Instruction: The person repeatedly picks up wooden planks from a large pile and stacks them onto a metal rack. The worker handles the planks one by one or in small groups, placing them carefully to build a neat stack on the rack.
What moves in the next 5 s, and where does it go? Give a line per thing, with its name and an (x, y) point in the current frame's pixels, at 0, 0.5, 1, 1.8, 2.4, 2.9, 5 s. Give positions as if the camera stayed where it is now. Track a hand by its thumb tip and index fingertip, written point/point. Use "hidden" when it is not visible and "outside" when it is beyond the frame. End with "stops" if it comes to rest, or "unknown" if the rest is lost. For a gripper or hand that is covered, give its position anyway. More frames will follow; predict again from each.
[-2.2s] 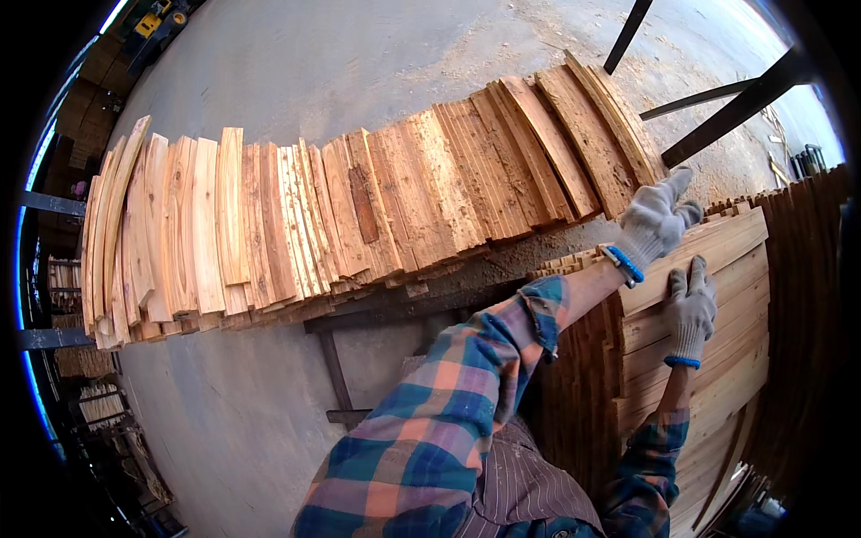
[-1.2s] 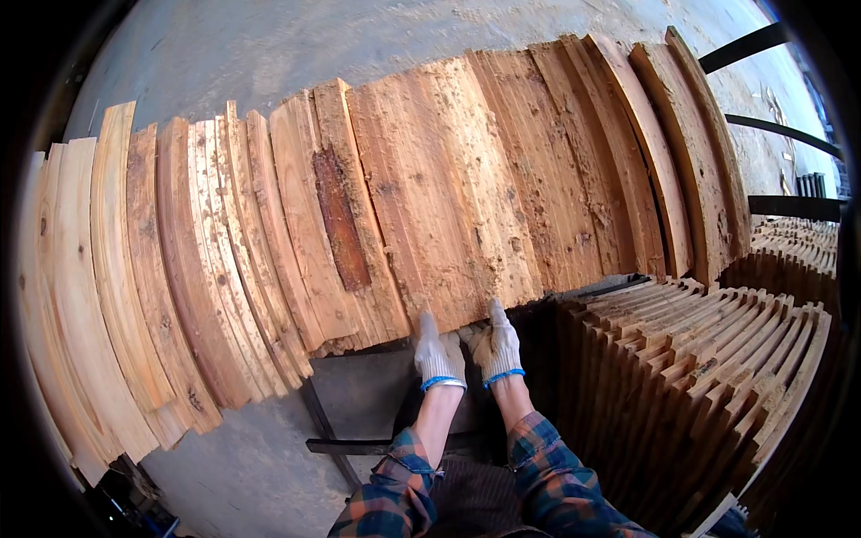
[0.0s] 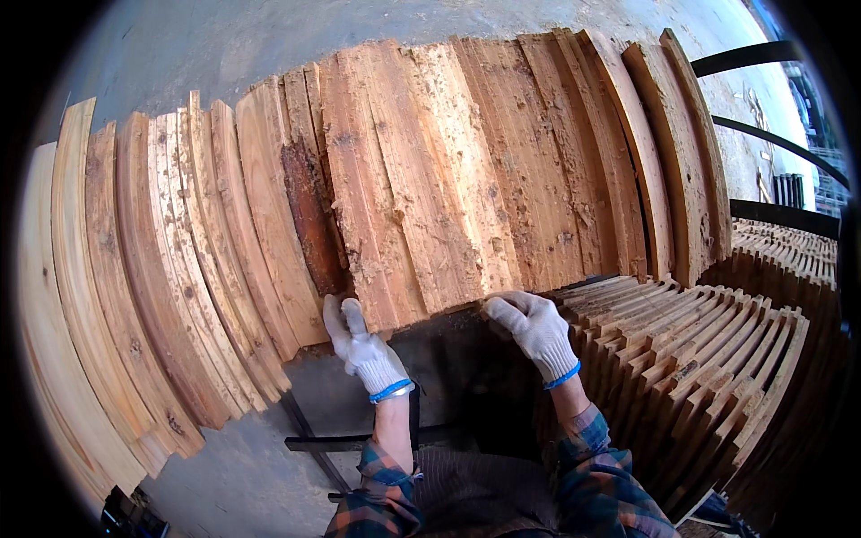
bundle of sawdusty wooden planks: (397, 186) (394, 201) (419, 274) (477, 451) outside outside (663, 535)
left hand: (346, 305)/(340, 295) (343, 303)/(374, 276) (386, 367)/(400, 363) (347, 434)/(372, 399) outside/(709, 492) (691, 501)/(691, 492) (682, 517)/(703, 489)
right hand: (498, 299)/(493, 299) (438, 261)/(473, 227) (506, 340)/(501, 328) (512, 434)/(473, 416) outside/(707, 524) outside (662, 532)/(672, 531)

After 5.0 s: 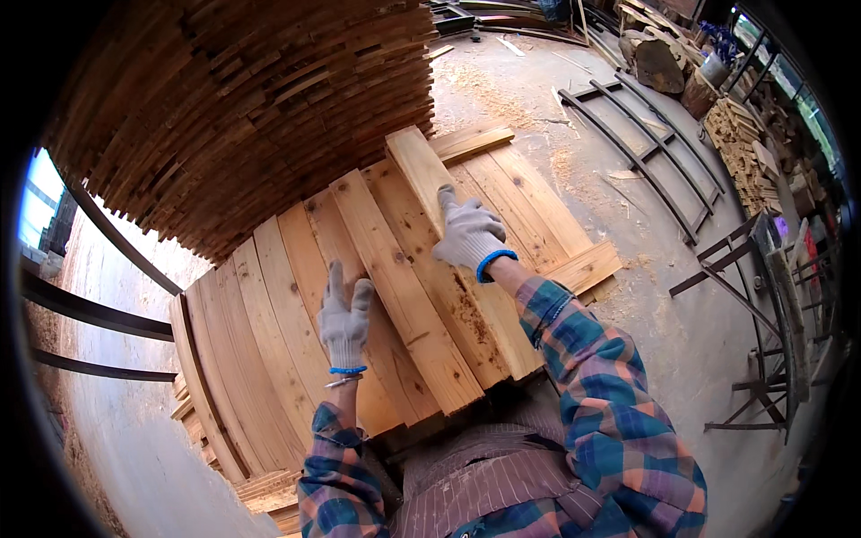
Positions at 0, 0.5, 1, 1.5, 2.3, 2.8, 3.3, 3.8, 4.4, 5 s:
bundle of sawdusty wooden planks: (424, 276) (458, 242) (462, 254) (462, 258) (430, 269) stops
reddish wooden plank: hidden (511, 208) (511, 208) (511, 208) (602, 305) (531, 345) (527, 391) (263, 417) (269, 414) (271, 427)
left hand: (370, 288)/(335, 268) (484, 250)/(464, 220) (378, 268)/(348, 247) (393, 270)/(363, 249) (312, 332)/(294, 302) (280, 427)/(263, 402) (322, 495)/(317, 478) (339, 433)/(310, 428) (340, 466)/(343, 454) outside
right hand: (439, 252)/(461, 185) (539, 216)/(546, 166) (536, 212)/(539, 167) (536, 191)/(544, 169) (586, 300)/(619, 261) (541, 327)/(563, 322) (542, 368)/(550, 350) (319, 444)/(273, 405) (311, 426)/(271, 406) (275, 516)/(252, 496)

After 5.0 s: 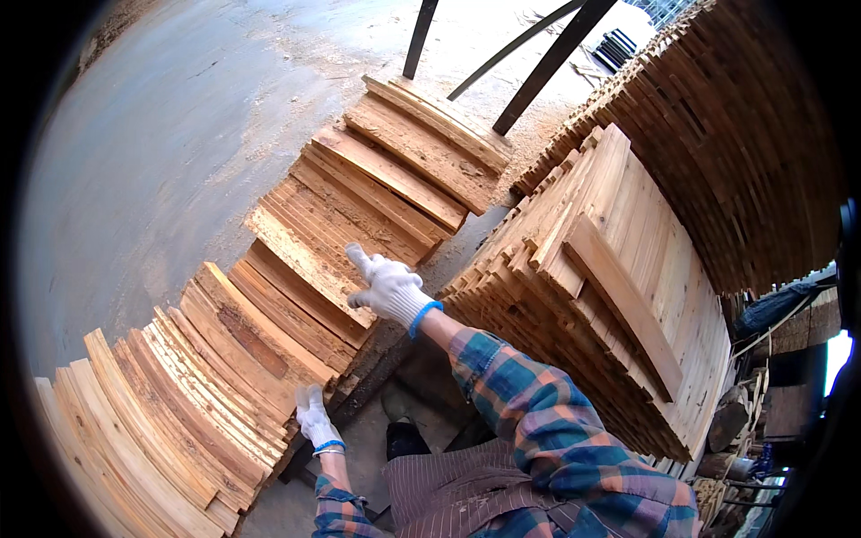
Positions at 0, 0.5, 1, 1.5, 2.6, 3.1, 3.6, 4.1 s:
pale wooden plank: (437, 121) (427, 112) (438, 109) (653, 194) (672, 214) (657, 200) (680, 215) (675, 218)
pale wooden plank: hidden (431, 106) (442, 100) (676, 187) (698, 206) (683, 196) (734, 331) (738, 326)
left hand: (315, 389)/(302, 389) (390, 465)/(376, 457) (368, 425)/(363, 423) (426, 338)/(391, 304) (590, 201)/(564, 148) (588, 202)/(570, 157) (624, 222)/(614, 175) (659, 227)/(669, 188)
right hand: (352, 301)/(359, 247) (460, 157)/(479, 127) (445, 115)/(451, 106) (706, 253)/(692, 221) (677, 247)/(687, 203) (660, 226)/(664, 185) (698, 356)/(715, 313) (714, 349)/(720, 314)

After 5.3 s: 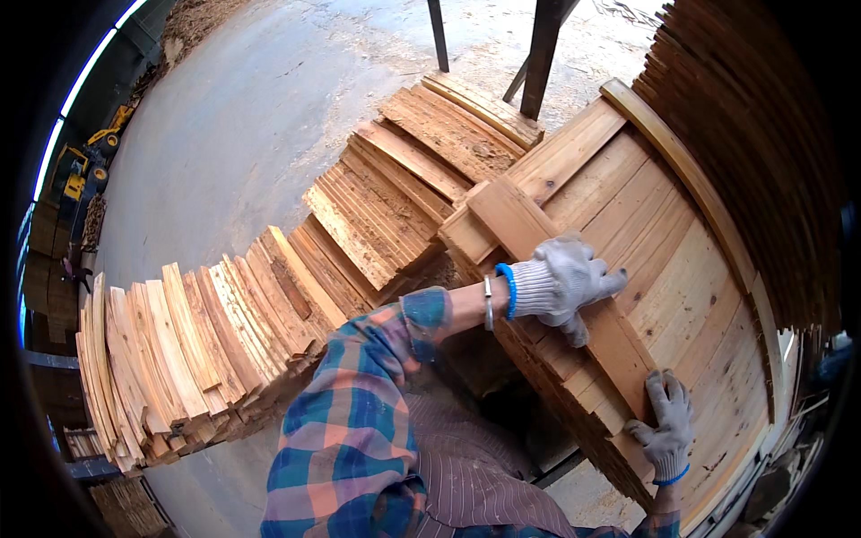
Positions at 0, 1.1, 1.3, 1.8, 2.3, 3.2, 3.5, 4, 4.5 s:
reddish wooden plank: (576, 289) hidden hidden hidden hidden (614, 294) stops
bundle of light wooden planks: (363, 222) (363, 227) (360, 223) (334, 226) (350, 262) (358, 323) (462, 255) (684, 311) (683, 296)
left hand: (575, 343)/(611, 276) (388, 267)/(373, 277) (390, 265)/(375, 275) (348, 282)/(334, 290) (379, 326)/(372, 336) (311, 341)/(334, 335) (365, 251)/(407, 235) (648, 238)/(628, 188) (617, 200)/(590, 143)
right hand: (632, 429)/(657, 376) (451, 244)/(454, 251) (446, 252)/(450, 257) (385, 281)/(392, 291) (405, 305)/(418, 294) (368, 319)/(362, 301) (530, 310)/(498, 246) (725, 321)/(718, 306) (719, 327)/(718, 317)

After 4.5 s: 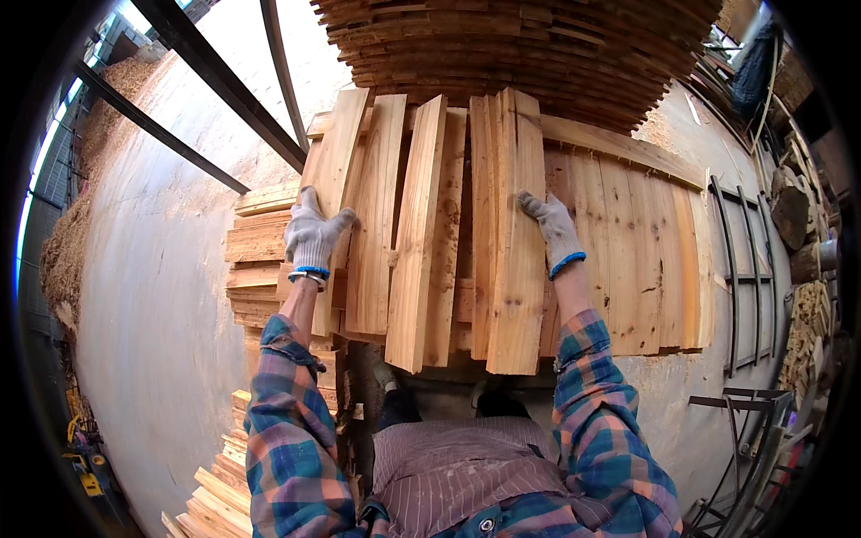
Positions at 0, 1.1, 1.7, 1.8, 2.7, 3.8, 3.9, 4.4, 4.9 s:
bundle of light wooden planks: (437, 229) (422, 227) (397, 230) (400, 234) (417, 225) (407, 226) (408, 225) (425, 228) (396, 223)
tan wooden plank: hidden hidden (441, 228) (441, 226) (507, 219) (648, 302) stops
left hand: (355, 213)/(315, 195) (371, 208)/(344, 184) (306, 228)/(304, 222) (303, 220)/(302, 218) (294, 217)/(287, 218) (288, 218)/(287, 223) (287, 220)/(285, 225) (297, 218)/(294, 225) (259, 271)/(246, 269)
right hand: (526, 199)/(529, 188) (551, 199)/(552, 192) (480, 190)/(484, 188) (480, 188)/(485, 186) (470, 209)/(522, 172) (532, 268)/(556, 213) (462, 237)/(507, 185) (536, 212)/(548, 188) (462, 143)/(464, 122)

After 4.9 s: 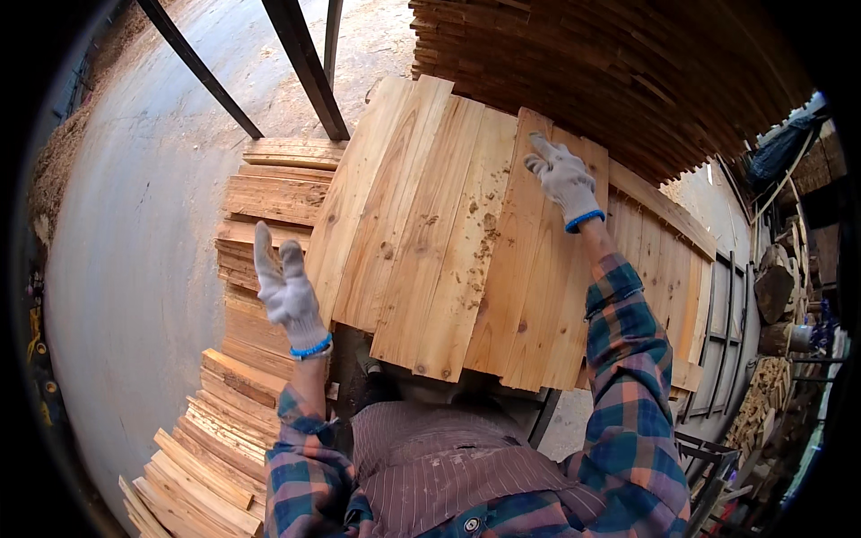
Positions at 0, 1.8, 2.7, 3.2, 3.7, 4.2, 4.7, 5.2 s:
bundle of brown wooden planks: hidden (263, 274) (255, 294) (280, 318) (295, 356) (301, 393) (349, 308) (669, 322)
left hand: (284, 249)/(260, 238) (296, 363)/(297, 359) (278, 343)/(277, 350) (299, 365)/(303, 368) (303, 409)/(318, 406) (281, 404)/(298, 397) (323, 365)/(341, 354) (626, 283)/(605, 275)
right hand: (532, 158)/(536, 137) (320, 275)/(324, 280) (320, 314)/(334, 309) (339, 324)/(347, 320) (339, 359)/(339, 366) (302, 370)/(296, 370) (410, 356)/(386, 312) (717, 312)/(709, 297)

